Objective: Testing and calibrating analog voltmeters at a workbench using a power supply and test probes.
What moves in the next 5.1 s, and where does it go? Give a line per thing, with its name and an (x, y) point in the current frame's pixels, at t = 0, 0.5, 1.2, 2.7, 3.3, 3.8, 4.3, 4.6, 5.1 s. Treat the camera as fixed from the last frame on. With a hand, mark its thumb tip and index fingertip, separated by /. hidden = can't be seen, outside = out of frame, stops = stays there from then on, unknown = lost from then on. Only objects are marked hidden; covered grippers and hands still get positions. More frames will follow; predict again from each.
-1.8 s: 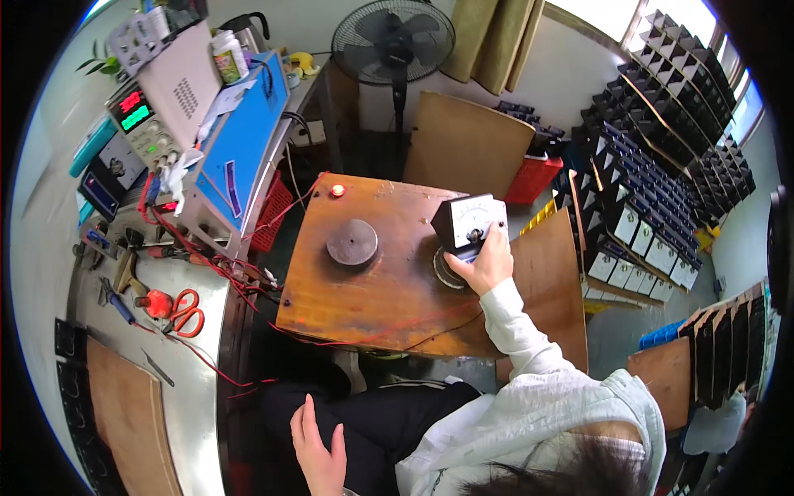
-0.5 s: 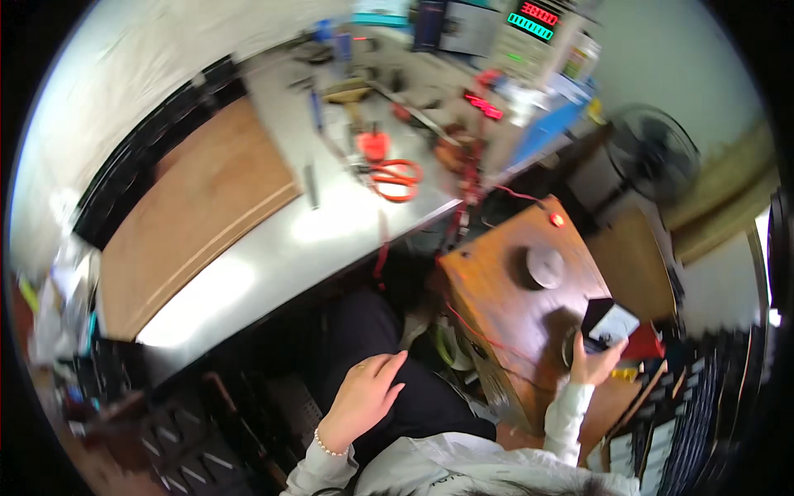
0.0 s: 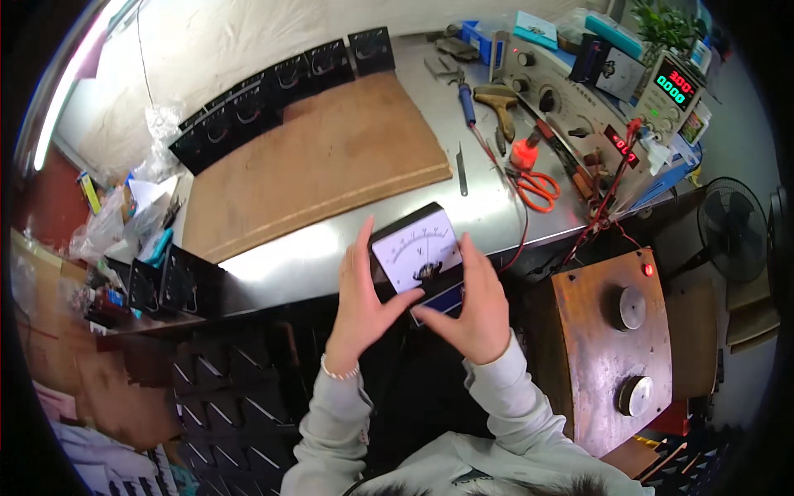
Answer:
black analog voltmeter with white dial: (419, 258) (422, 259) (653, 287) (437, 249) (431, 250) (600, 315) (643, 330) stops
red alligator clip test lead: hidden (466, 304) hidden (489, 293) (476, 304) hidden hidden hidden hidden
black alligator clip test lead: hidden (430, 322) hidden (452, 312) (438, 316) hidden hidden hidden hidden
left hand: (417, 291)/(365, 218) (415, 287)/(373, 209) (449, 349)/(446, 314) (437, 280)/(382, 203) (426, 277)/(397, 225) (578, 347)/(600, 288) (613, 336)/(653, 303) stops
right hand: (420, 310)/(472, 233) (454, 314)/(491, 263) (615, 296)/(662, 297) (484, 299)/(507, 264) (482, 280)/(467, 284) (551, 373)/(564, 358) (566, 381)/(569, 377) stops

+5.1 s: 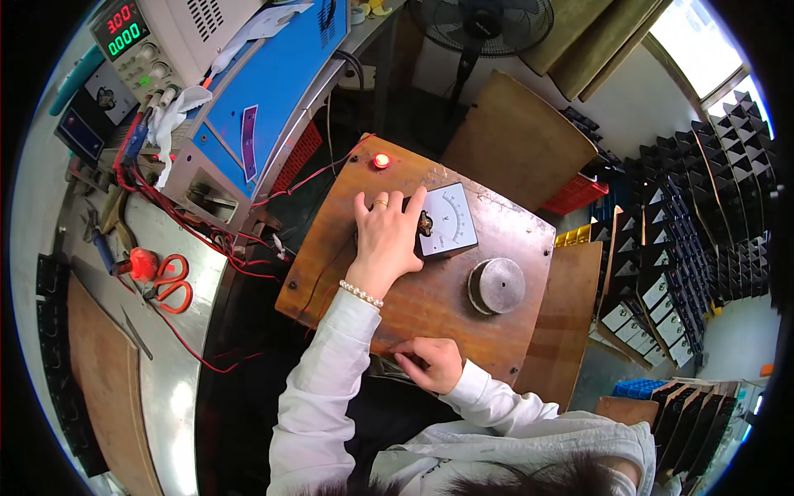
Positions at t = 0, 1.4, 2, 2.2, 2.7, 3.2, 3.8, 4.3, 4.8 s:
black analog voltmeter with white dial: (439, 222) (178, 433) (177, 433) (179, 433) (179, 434) (181, 434) (191, 437) hidden outside
red alligator clip test lead: hidden (234, 401) (236, 413) (239, 411) (236, 421) (252, 449) (305, 443) (310, 443) (326, 451)
black alligator clip test lead: hidden (230, 459) (228, 462) (231, 461) (232, 465) (236, 457) (291, 452) (303, 453) (319, 460)
left hand: (410, 256)/(421, 191) (202, 444)/(139, 436) (197, 443)/(129, 434) (201, 445)/(134, 434) (199, 445)/(133, 435) (200, 446)/(135, 433) (213, 449)/(167, 447) unknown
right hand: (399, 358)/(398, 353) (232, 406)/(227, 380) (242, 425)/(232, 412) (246, 425)/(235, 410) (237, 429)/(236, 422) (248, 462)/(239, 453) (297, 459)/(292, 448) (310, 454)/(302, 448) (326, 464)/(318, 457)

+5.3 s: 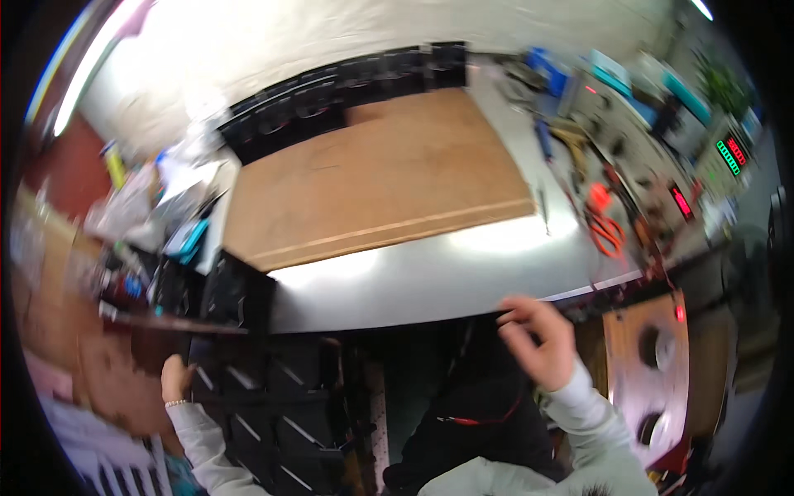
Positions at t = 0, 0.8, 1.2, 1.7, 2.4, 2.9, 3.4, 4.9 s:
black analog voltmeter: (239, 293) (201, 296) (180, 293) stops
large brown wooden board: (372, 177) (372, 177) (372, 177) (367, 176) (461, 274) (282, 419) (270, 480) (260, 441)
left hand: (196, 368)/(184, 362) (186, 304)/(170, 303) (194, 294)/(155, 287) (243, 224)/(218, 238) (177, 398)/(181, 399) outside outside (303, 167)/(288, 137)
right hand: (507, 334)/(507, 305) (486, 222)/(468, 221) (521, 204)/(536, 174) (512, 188)/(528, 184) (724, 231)/(715, 237) (707, 292)/(703, 240) (344, 394)/(326, 377) (454, 425)/(453, 415)

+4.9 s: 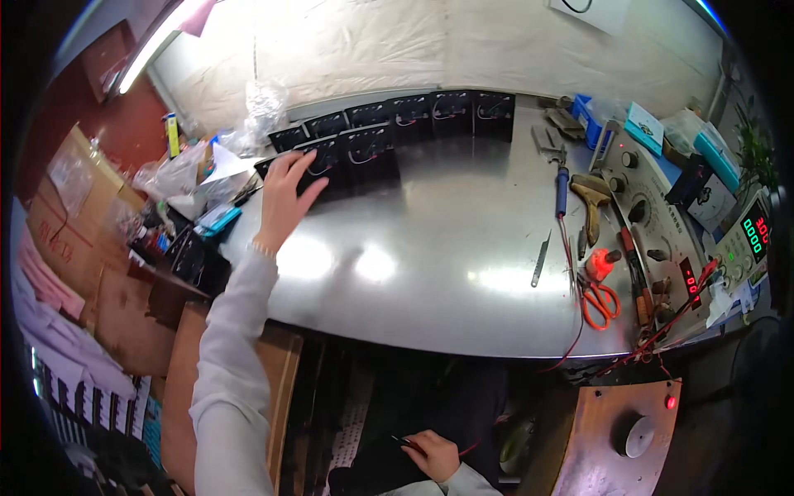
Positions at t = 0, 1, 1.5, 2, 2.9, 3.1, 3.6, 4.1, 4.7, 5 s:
black analog voltmeter with white dial: (320, 165) (388, 244) (452, 321) (452, 322) (449, 323) (449, 322) (451, 322) (451, 324) (460, 336) (459, 336)
red alligator clip test lead: (416, 446) (501, 448) (445, 393) (453, 396) (482, 376) (481, 378) (488, 380) (487, 376) hidden hidden
black alligator clip test lead: (406, 443) (490, 440) (436, 376) (440, 376) (437, 382) (438, 379) (442, 379) (440, 376) (454, 395) (450, 394)
left hand: (321, 184)/(312, 156) (382, 270)/(349, 207) (432, 339)/(422, 265) (432, 340)/(422, 262) (431, 345)/(420, 262) (428, 345)/(420, 263) (434, 345)/(420, 266) (435, 344)/(419, 264) (441, 357)/(423, 274) (441, 356)/(420, 271)
right hand: (403, 448)/(405, 439) (482, 445)/(493, 437) (435, 382)/(443, 380) (444, 390)/(452, 378) (476, 380)/(488, 379) (476, 382)/(489, 375) (476, 380)/(510, 356) (445, 382)/(511, 341) (428, 392)/(510, 342) (425, 390)/(508, 342)

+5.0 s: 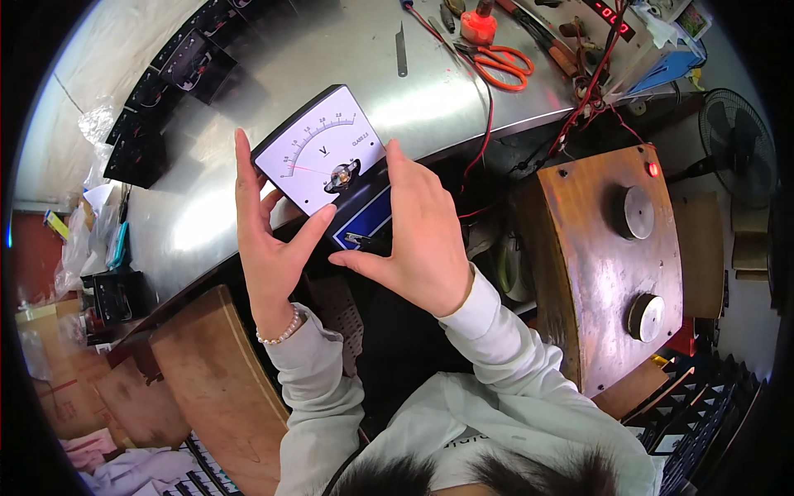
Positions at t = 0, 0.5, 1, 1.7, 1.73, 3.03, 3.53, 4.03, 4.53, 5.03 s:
black analog voltmeter with white dial: (331, 170) (326, 172) (365, 156) (440, 193) (440, 194) (436, 210) (438, 215) (439, 228) (449, 234) (444, 229)
left hand: (330, 206)/(243, 130) (327, 211)/(239, 139) (376, 239)/(268, 146) (431, 269)/(429, 244) (434, 269)/(431, 245) (452, 280)/(447, 271) (451, 289)/(451, 278) (451, 304)/(459, 297) (457, 308)/(462, 306) (450, 306)/(450, 296)
right hand: (344, 257)/(396, 144) (346, 255)/(393, 145) (367, 246)/(417, 140) (517, 204)/(408, 189) (510, 206)/(408, 191) (489, 212)/(399, 214) (489, 223)/(408, 221) (490, 238)/(413, 231) (501, 250)/(433, 232) (496, 241)/(423, 221)

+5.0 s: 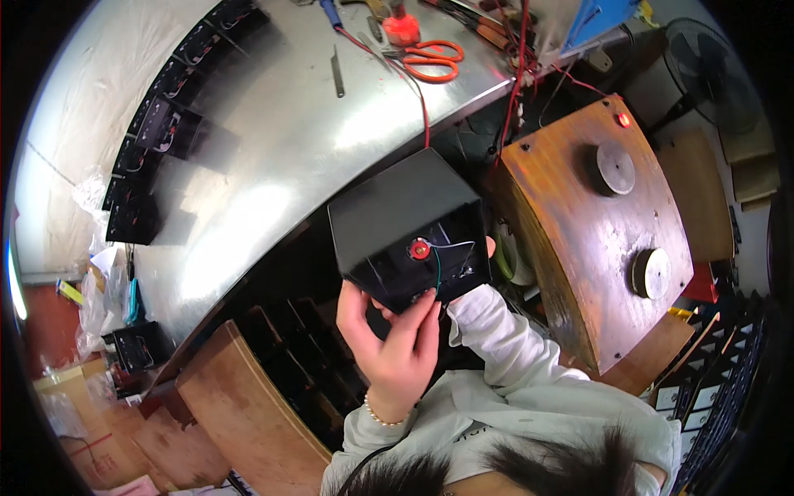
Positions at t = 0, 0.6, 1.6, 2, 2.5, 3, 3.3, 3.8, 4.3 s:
black analog voltmeter with white dial: (408, 229) (287, 190) (288, 191) (288, 189) (290, 190) (279, 184) (129, 350) (155, 379) (141, 366)
red alligator clip test lead: hidden (352, 213) (371, 217) (366, 209) (369, 212) (374, 244) (447, 233) (427, 239) (420, 252)
black alligator clip test lead: hidden (317, 242) (323, 247) (322, 245) (322, 247) (354, 240) (435, 231) (416, 238) (409, 251)
left hand: (424, 302)/(419, 291) (293, 216)/(224, 175) (294, 217)/(224, 173) (295, 216)/(226, 173) (295, 216)/(228, 174) (280, 213)/(221, 191) (145, 377)/(142, 360) (150, 397)/(154, 378) (140, 395)/(139, 367)
right hand: (468, 230)/(392, 226) (333, 235)/(335, 166) (369, 225)/(381, 218) (362, 218)/(373, 206) (369, 222)/(376, 211) (363, 254)/(365, 240) (432, 236)/(441, 235) (416, 242)/(422, 236) (414, 257)/(419, 250)

